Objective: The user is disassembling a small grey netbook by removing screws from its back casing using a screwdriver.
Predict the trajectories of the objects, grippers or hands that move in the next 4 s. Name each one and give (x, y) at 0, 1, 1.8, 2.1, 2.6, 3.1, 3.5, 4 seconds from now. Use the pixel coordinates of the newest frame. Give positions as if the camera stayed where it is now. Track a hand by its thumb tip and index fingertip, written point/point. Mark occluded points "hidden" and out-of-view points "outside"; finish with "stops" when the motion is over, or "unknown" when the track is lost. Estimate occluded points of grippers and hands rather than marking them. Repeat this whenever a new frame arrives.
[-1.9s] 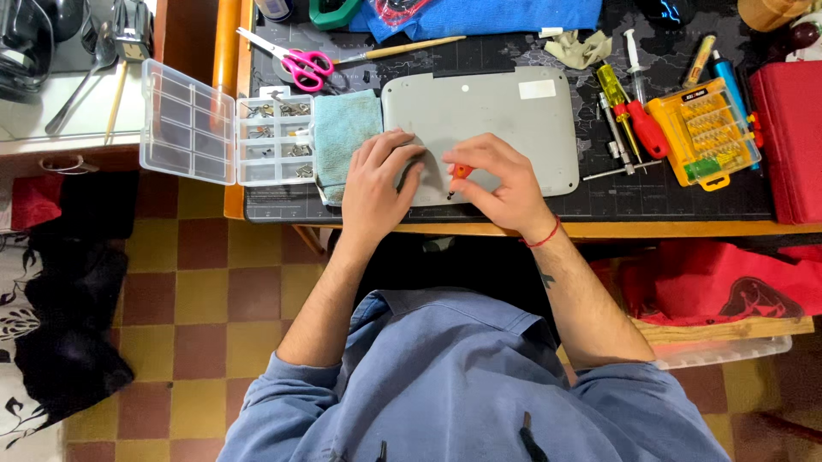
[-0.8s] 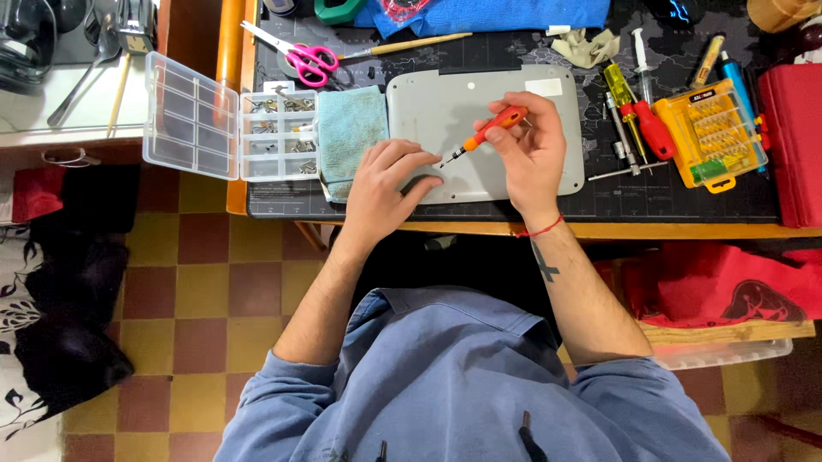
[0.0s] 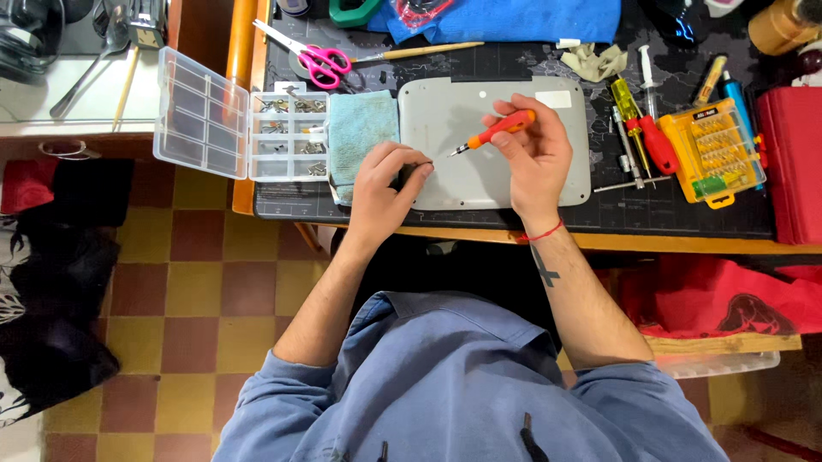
orange and red precision screwdriver: (493, 132) (359, 113) (396, 83) (468, 112) (589, 156) (642, 171) (638, 175) (632, 173)
tiny screw: (432, 163) (269, 138) hidden hidden hidden hidden hidden hidden
left hand: (427, 162)/(428, 164) (264, 143)/(264, 145) (326, 149)/(324, 122) (413, 158)/(418, 137) (489, 167)/(499, 160) (561, 201)/(573, 168) (557, 207)/(579, 159) (567, 200)/(585, 155)
right hand: (494, 131)/(517, 99) (362, 122)/(386, 101) (393, 89)/(417, 72) (463, 119)/(483, 96) (584, 161)/(607, 122) (635, 175)/(672, 150) (627, 180)/(668, 157) (612, 181)/(645, 162)

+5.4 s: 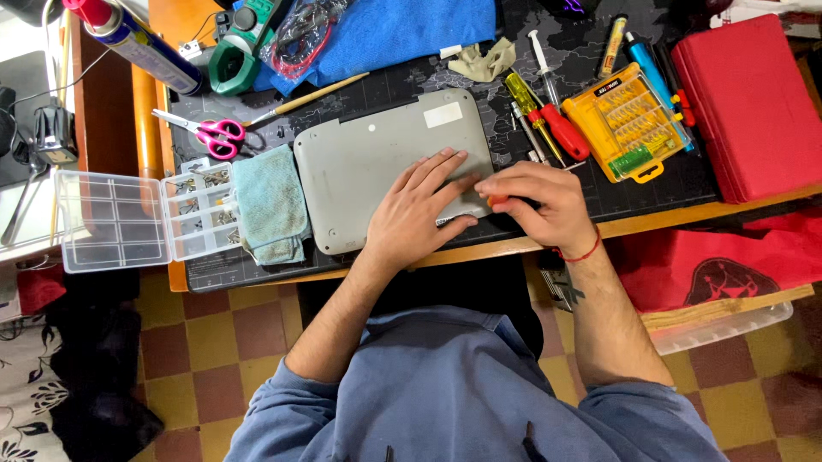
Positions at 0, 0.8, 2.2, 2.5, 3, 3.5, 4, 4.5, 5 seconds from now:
orange and red precision screwdriver: (496, 200) (503, 193) (509, 191) (504, 186) (504, 184) (503, 185) (503, 188) (510, 180) (509, 182)
right hand: (486, 202)/(479, 188) (512, 182)/(488, 186) (528, 179)/(490, 176) (507, 179)/(494, 166) (512, 174)/(499, 160) (515, 179)/(498, 169) (498, 190)/(501, 169) (507, 183)/(512, 159) (518, 179)/(506, 158)

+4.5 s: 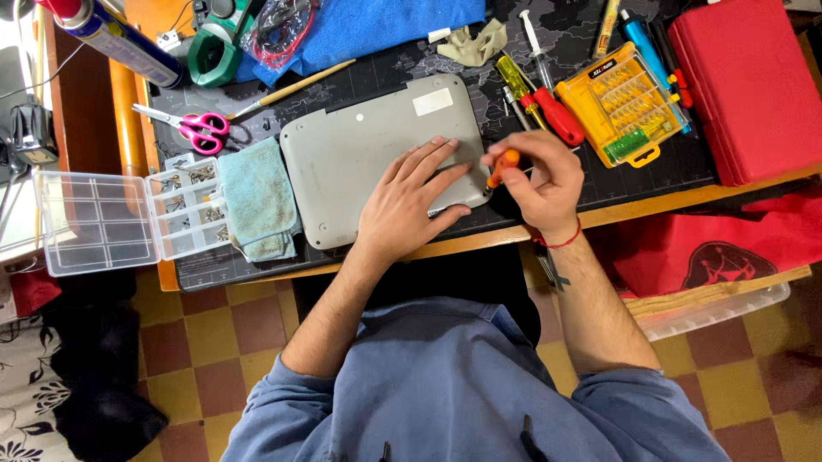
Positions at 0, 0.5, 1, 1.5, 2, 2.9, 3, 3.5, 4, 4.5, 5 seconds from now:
orange and red precision screwdriver: (502, 167) (501, 169) (499, 174) (509, 165) (505, 167) (502, 143) (500, 142) (487, 130) (382, 142) (239, 188) (213, 199)
tiny screw: hidden hidden hidden (486, 193) (486, 193) (451, 172) (448, 174) (424, 160) (305, 185) (182, 231) (164, 223)
left hand: (471, 211)/(468, 167) (470, 211)/(467, 166) (471, 211)/(469, 169) (472, 211)/(470, 167) (472, 209)/(470, 165) (447, 186)/(450, 169) (445, 185)/(447, 170) (415, 165)/(415, 163) (279, 185)/(289, 186) (155, 239)/(147, 235) (134, 233)/(133, 225)
right hand: (500, 171)/(504, 145) (511, 166)/(498, 144) (499, 170)/(488, 147) (505, 169)/(518, 131) (500, 169)/(510, 134) (514, 137)/(541, 108) (511, 137)/(536, 109) (498, 133)/(531, 111) (393, 136)/(425, 142) (249, 208)/(272, 200) (223, 215)/(242, 208)

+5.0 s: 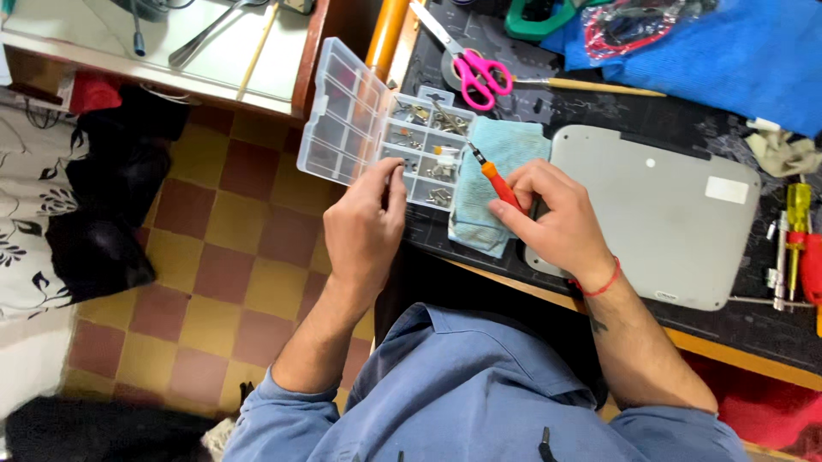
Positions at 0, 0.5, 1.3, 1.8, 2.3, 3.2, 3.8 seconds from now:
orange and red precision screwdriver: (496, 181) (520, 173) (794, 135) (762, 143) (745, 144) (749, 146) (747, 151)
left hand: (399, 170)/(404, 162) (391, 165)/(398, 142) (630, 171)/(634, 165) (633, 155)/(644, 156) (634, 168)/(636, 153) (664, 155)/(642, 156) (651, 158)/(640, 156)
right hand: (493, 201)/(527, 211) (512, 193)/(548, 204) (808, 126)/(790, 125) (765, 139)/(762, 133) (743, 138)/(749, 135) (746, 140)/(750, 135) (739, 146)/(746, 138)

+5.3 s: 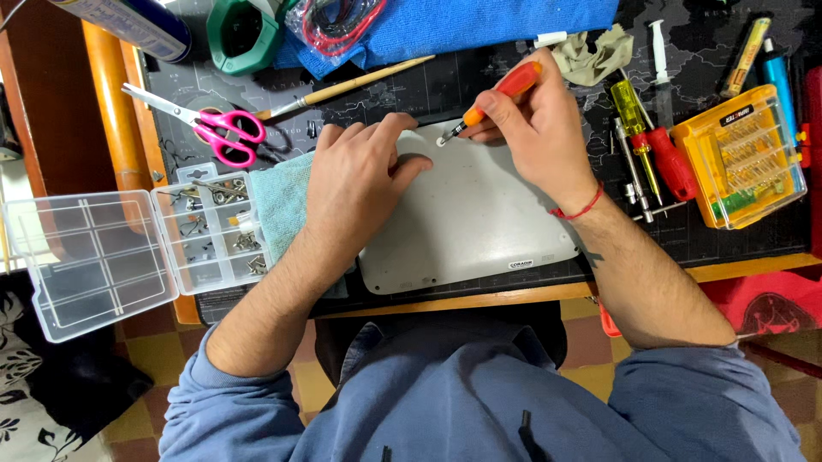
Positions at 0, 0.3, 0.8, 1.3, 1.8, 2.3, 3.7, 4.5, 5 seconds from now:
orange and red precision screwdriver: (493, 99) (499, 95) (493, 100) (516, 87) (523, 83) (532, 77) (489, 114) (489, 118) (491, 120)
left hand: (428, 163)/(407, 128) (428, 161)/(406, 127) (429, 164)/(407, 129) (437, 162)/(432, 149) (436, 162)/(432, 148) (401, 166)/(429, 151) (413, 150)/(424, 124) stops
right hand: (481, 91)/(507, 94) (487, 88)/(509, 90) (481, 93)/(503, 94) (517, 71)/(528, 79) (526, 66)/(534, 75) (538, 60)/(546, 67) (471, 111)/(491, 98) (468, 119)/(486, 104) (466, 123)/(486, 107)

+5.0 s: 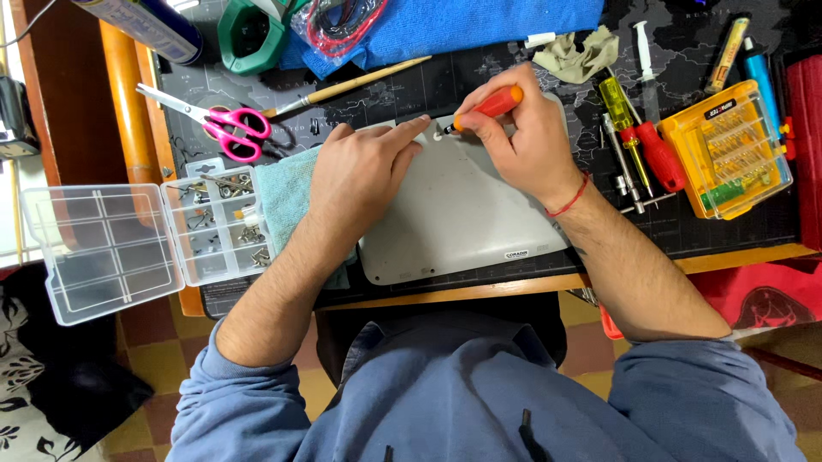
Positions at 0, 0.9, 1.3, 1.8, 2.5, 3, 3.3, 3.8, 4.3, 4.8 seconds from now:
orange and red precision screwdriver: (484, 109) (534, 92) (552, 78) (493, 83) (452, 76) (453, 74) (430, 109) (423, 86) (427, 60) (436, 72)
left hand: (413, 144)/(424, 119) (409, 167)/(402, 123) (411, 163)/(408, 123) (410, 168)/(375, 130) (399, 162)/(370, 123) (399, 164)/(371, 122) (398, 165)/(370, 126) (407, 163)/(375, 128) (413, 151)/(387, 113) (412, 153)/(378, 117)
right hand: (461, 112)/(480, 97) (527, 79)/(539, 78) (557, 60)/(562, 58) (481, 81)/(494, 74) (439, 72)/(454, 65) (439, 69)/(454, 65) (409, 131)/(421, 96) (397, 106)/(420, 75) (415, 49)/(428, 53) (419, 65)/(435, 60)

